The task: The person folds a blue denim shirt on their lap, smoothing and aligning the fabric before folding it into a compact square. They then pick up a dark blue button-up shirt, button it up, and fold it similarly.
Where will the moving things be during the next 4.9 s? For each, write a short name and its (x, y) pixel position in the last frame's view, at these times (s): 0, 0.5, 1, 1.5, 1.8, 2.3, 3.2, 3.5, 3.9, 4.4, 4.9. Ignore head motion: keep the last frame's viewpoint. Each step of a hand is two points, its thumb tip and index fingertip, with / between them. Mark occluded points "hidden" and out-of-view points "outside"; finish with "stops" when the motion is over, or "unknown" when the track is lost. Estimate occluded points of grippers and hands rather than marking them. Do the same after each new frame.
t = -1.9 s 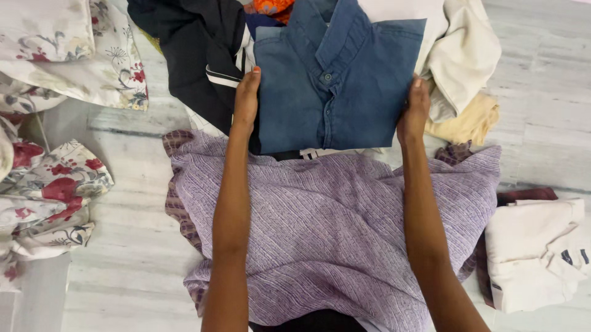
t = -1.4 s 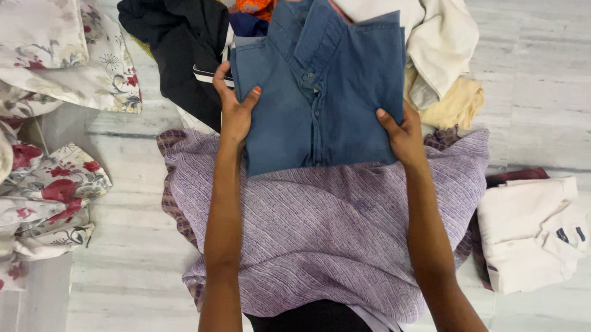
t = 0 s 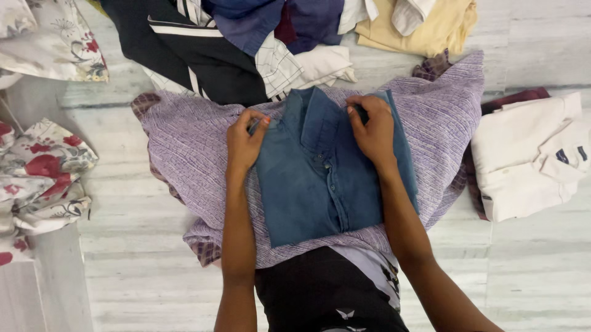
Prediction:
blue denim shirt: (331, 172) (322, 169) (317, 158) (316, 162) (311, 157) (310, 155) (304, 157) stops
left hand: (267, 119)/(262, 120) (231, 121)/(218, 112) (257, 146)/(234, 123) (283, 122)/(267, 100) (276, 80)/(266, 78) (286, 92)/(271, 89) (270, 83)/(272, 94) (262, 95)/(259, 87) (253, 104)/(258, 99) (246, 102)/(256, 101) (250, 94)/(263, 96)
right hand: (351, 110)/(351, 101) (344, 113)/(339, 107) (320, 107)/(317, 101) (333, 98)/(330, 89) (321, 99)/(321, 83) (284, 88)/(296, 81) (322, 81)/(316, 83) (330, 92)/(321, 68) (322, 94)/(317, 85) (331, 85)/(330, 74) (324, 97)/(327, 98)

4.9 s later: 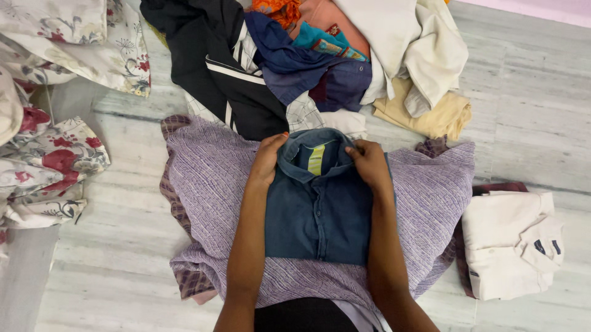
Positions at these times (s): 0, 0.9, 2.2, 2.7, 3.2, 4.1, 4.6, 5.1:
left hand: (285, 134)/(294, 138) (286, 134)/(294, 140) (299, 144)/(292, 128) (302, 162)/(300, 138) (312, 167)/(295, 138) (300, 148)/(302, 149) (296, 139)/(306, 139) (303, 152)/(298, 134)
right hand: (346, 149)/(348, 150) (356, 138)/(353, 126) (334, 149)/(342, 153) (345, 174)/(340, 153) (330, 175)/(335, 149) (339, 146)/(344, 150) (357, 144)/(352, 146) (329, 157)/(332, 141)

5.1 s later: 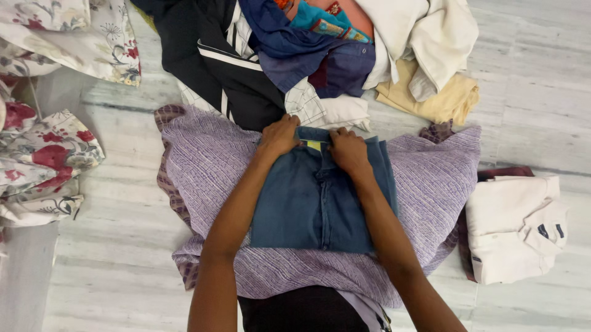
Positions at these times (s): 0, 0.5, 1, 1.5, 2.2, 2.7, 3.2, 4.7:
blue denim shirt: (321, 192) (323, 195) (326, 192) (338, 190) (358, 201) outside (578, 269) (575, 264)
left hand: (300, 144)/(295, 125) (299, 133)/(287, 126) (298, 133)/(288, 125) (265, 168)/(260, 168) (292, 172)/(278, 166) (457, 208)/(476, 187) (520, 215)/(536, 191) (277, 266)/(282, 261)
right hand: (328, 149)/(331, 132) (304, 174)/(299, 160) (307, 206)/(298, 187) (406, 185)/(405, 181) (386, 191)/(399, 183) (575, 312)/(580, 309) (540, 306)/(529, 298) (502, 212)/(511, 202)

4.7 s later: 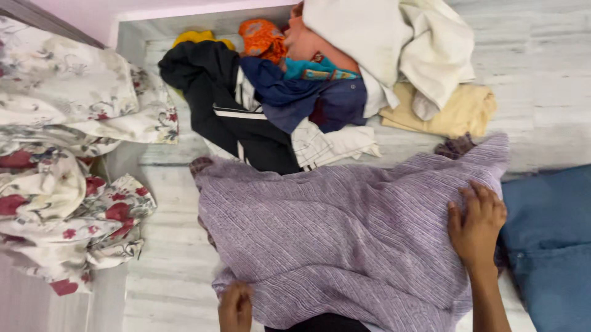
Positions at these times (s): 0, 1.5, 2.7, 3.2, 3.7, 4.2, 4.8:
dark blue button-up shirt with red collar lining: (305, 99) (305, 99) (383, 9) (289, 123) (286, 126) (282, 140) (289, 151)
left hand: (244, 278)/(248, 273) (222, 275)/(223, 288) (291, 144)/(279, 124) (252, 140)/(261, 127) (203, 149)/(207, 140) (252, 158)/(231, 135) (280, 160)/(279, 155)
right hand: (454, 203)/(463, 192) (333, 138)/(329, 119) outside (349, 118)/(340, 115) (368, 130)/(371, 114) (309, 162)/(318, 135) (322, 146)/(324, 142)

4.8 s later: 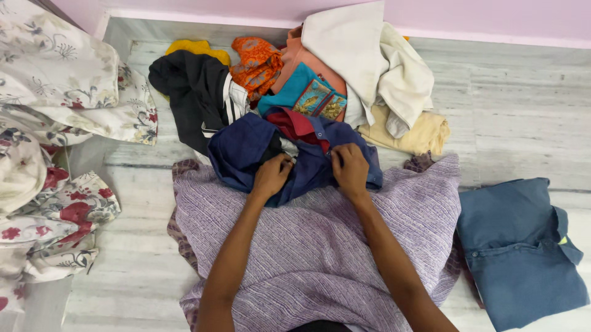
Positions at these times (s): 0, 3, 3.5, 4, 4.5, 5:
dark blue button-up shirt with red collar lining: (297, 159) (318, 75) (327, 101) (327, 108) (318, 98) (319, 101)
left hand: (291, 164)/(290, 160) (153, 3)/outside (308, 131)/(301, 101) (308, 163)/(308, 138) (316, 158)/(313, 151) (294, 146)/(280, 132)

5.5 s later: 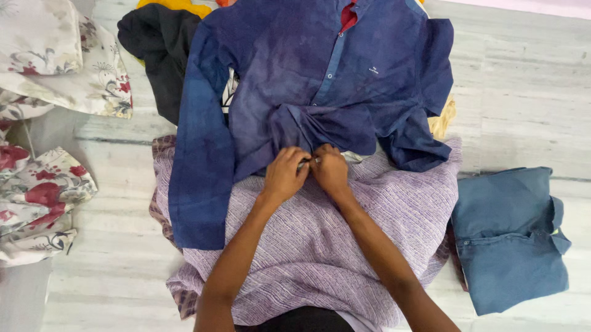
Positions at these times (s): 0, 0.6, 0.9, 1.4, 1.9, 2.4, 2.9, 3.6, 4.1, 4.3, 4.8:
left hand: (304, 164)/(304, 152) (306, 159)/(296, 142) (300, 159)/(295, 157) (307, 159)/(301, 154) (310, 159)/(304, 162) (297, 158)/(295, 165) (315, 163)/(308, 150) (303, 157)/(304, 150) (312, 160)/(312, 153) (313, 160)/(312, 155) (313, 162)/(308, 161)
right hand: (309, 159)/(315, 154) (339, 154)/(335, 158) (311, 164)/(314, 154) (311, 158)/(312, 154) (316, 157)/(316, 157) (341, 147)/(343, 158) (326, 154)/(337, 165) (308, 159)/(315, 150) (319, 152)/(320, 156) (320, 152)/(319, 161) (351, 149)/(341, 153)

